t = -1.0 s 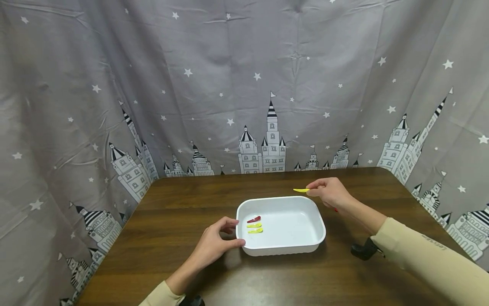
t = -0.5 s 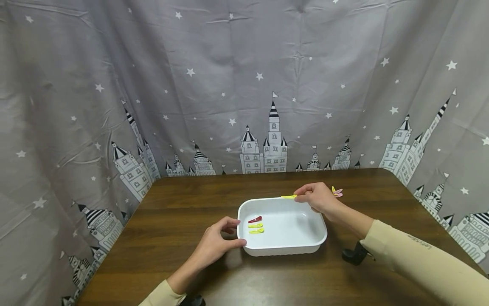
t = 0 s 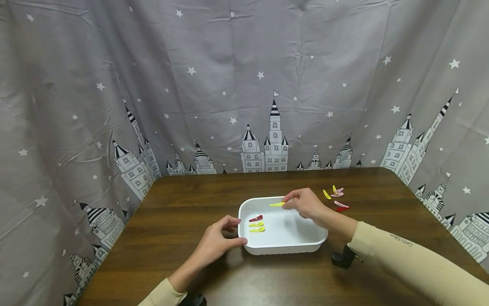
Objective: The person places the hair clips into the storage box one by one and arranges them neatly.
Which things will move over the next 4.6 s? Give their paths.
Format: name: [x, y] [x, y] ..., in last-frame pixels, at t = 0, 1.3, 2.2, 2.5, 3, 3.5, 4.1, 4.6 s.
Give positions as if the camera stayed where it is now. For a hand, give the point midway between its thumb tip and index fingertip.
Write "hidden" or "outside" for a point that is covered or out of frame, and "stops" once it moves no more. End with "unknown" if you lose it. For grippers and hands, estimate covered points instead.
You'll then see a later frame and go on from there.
yellow hair clip: [277, 205] [264, 226] [264, 235] [262, 234] stops
right hand: [274, 204] [260, 226] [260, 234] [258, 234] stops

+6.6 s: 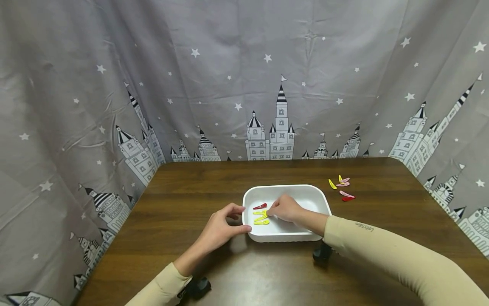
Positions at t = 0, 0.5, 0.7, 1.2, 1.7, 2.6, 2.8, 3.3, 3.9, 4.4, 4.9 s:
right hand: [259, 214] [260, 216] [260, 215] [273, 204] [285, 190] [318, 177] [325, 177] [339, 181] [344, 196] [345, 200] [342, 195]

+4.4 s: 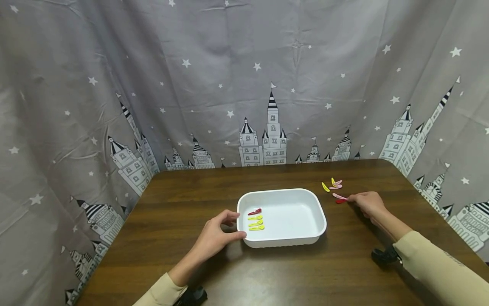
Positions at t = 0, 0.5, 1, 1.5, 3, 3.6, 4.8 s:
red hair clip: [342, 201] [343, 201] [343, 200] [344, 200] [348, 199] [349, 195] [335, 188]
right hand: [338, 202] [335, 197] [333, 201] [334, 204] [340, 201] [343, 196] [322, 190]

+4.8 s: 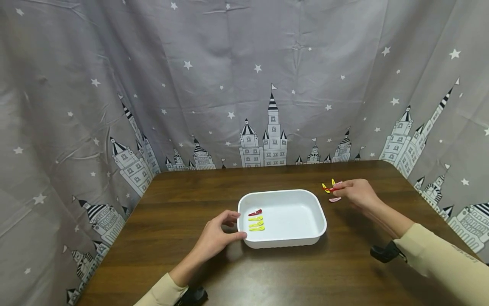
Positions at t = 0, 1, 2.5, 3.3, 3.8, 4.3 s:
red hair clip: [335, 189] [300, 191] [267, 215] [261, 227] [260, 232] [259, 233]
right hand: [322, 191] [296, 192] [263, 216] [258, 227] [256, 231] [255, 233]

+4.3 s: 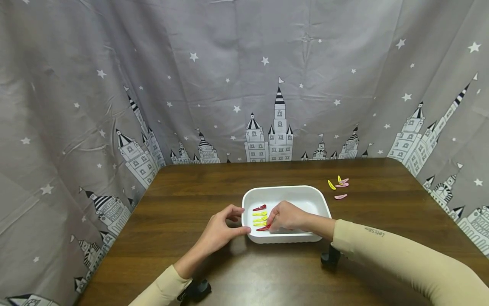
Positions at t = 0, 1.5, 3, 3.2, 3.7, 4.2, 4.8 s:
right hand: [259, 229] [261, 221] [312, 179] [318, 180] [328, 187] [332, 196] [340, 199]

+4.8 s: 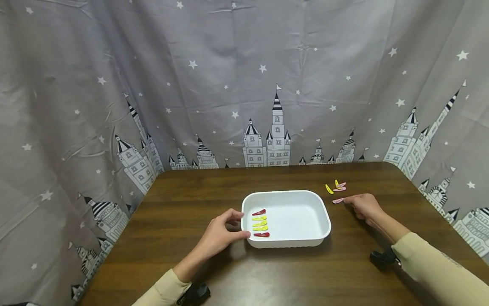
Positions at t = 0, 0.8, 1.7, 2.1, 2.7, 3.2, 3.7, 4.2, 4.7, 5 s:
pink hair clip: [338, 201] [337, 201] [338, 201] [338, 201] [339, 202] [339, 199] [338, 191] [332, 185] [325, 182] [319, 182]
right hand: [337, 202] [325, 199] [332, 203] [333, 203] [333, 203] [333, 201] [332, 192] [326, 185] [319, 183] [314, 183]

